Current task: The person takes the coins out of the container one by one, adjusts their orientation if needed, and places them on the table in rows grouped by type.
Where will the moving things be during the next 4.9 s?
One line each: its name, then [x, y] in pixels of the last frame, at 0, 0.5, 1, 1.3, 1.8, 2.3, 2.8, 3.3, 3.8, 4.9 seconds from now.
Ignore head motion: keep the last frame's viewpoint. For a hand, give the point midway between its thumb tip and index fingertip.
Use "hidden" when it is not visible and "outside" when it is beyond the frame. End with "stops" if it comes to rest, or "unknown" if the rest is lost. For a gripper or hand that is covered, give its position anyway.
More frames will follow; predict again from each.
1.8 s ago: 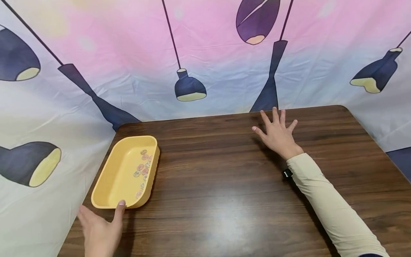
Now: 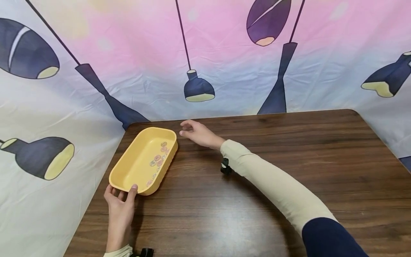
yellow plastic container: [144, 161] [144, 160] [144, 161] [146, 159] [152, 158] [158, 154] [164, 151] [170, 148] [181, 143] [211, 135]
left hand: [115, 185] [114, 187] [122, 188] [124, 184] [127, 182] [129, 176] [132, 170] [136, 165] [144, 153] [171, 137]
right hand: [175, 128] [172, 130] [163, 135] [167, 133] [176, 132] [181, 134] [190, 133] [195, 132] [206, 127] [236, 123]

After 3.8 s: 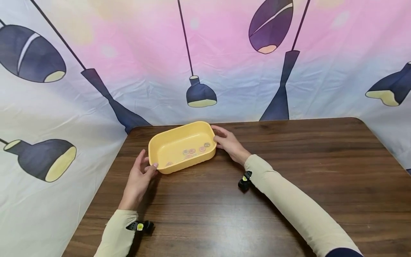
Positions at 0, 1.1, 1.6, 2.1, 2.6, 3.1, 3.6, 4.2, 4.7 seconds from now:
yellow plastic container: [182, 147] [212, 140] [222, 139] [232, 138] [237, 138] [236, 138] [238, 138] stops
left hand: [145, 157] [173, 141] [184, 137] [193, 136] [199, 137] [199, 138] [200, 137] [199, 136] [216, 137]
right hand: [207, 132] [237, 129] [248, 129] [258, 129] [263, 129] [263, 132] [264, 126] stops

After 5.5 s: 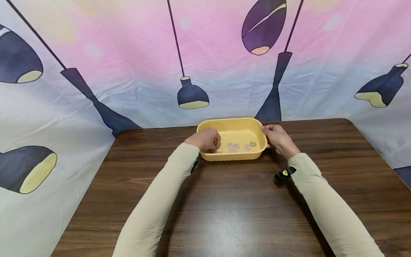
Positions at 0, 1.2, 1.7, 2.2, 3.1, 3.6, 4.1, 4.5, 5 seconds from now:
left hand: [210, 150] [219, 147] [230, 149] [227, 140] [212, 135] [211, 138] [214, 141] [213, 135] [213, 129]

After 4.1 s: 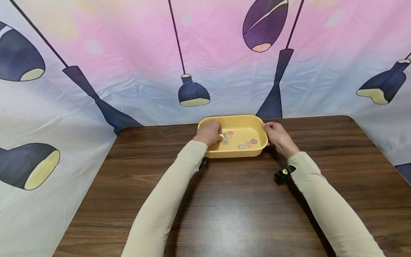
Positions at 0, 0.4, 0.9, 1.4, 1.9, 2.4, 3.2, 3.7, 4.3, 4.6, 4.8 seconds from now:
pale gold coin: [221, 136] [221, 135] [221, 129] [208, 144] [206, 167] [208, 169] [208, 168] [204, 168] [191, 170] stops
left hand: [215, 138] [214, 133] [214, 127] [200, 142] [199, 166] [201, 169] [199, 166] [195, 166] [181, 168] stops

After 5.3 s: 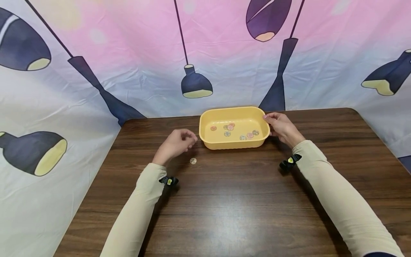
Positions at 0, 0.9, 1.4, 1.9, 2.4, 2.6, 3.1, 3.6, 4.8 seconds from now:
copper coin: [213, 128] hidden hidden hidden [215, 128] [204, 130] [187, 157] [190, 178] [190, 180]
left hand: [191, 139] [208, 122] [211, 124] [211, 127] [207, 126] [196, 129] [179, 157] [182, 177] [182, 179]

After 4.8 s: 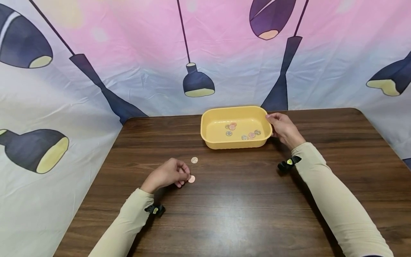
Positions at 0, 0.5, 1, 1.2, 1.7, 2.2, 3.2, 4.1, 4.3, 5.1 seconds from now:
copper coin: [232, 127] [232, 127] [232, 127] [232, 127] [232, 127] [232, 127] hidden [221, 130] [217, 141] [211, 176]
left hand: [183, 178] [184, 178] [188, 160] [198, 142] [219, 119] [225, 127] [228, 126] [213, 130] [210, 141] [203, 174]

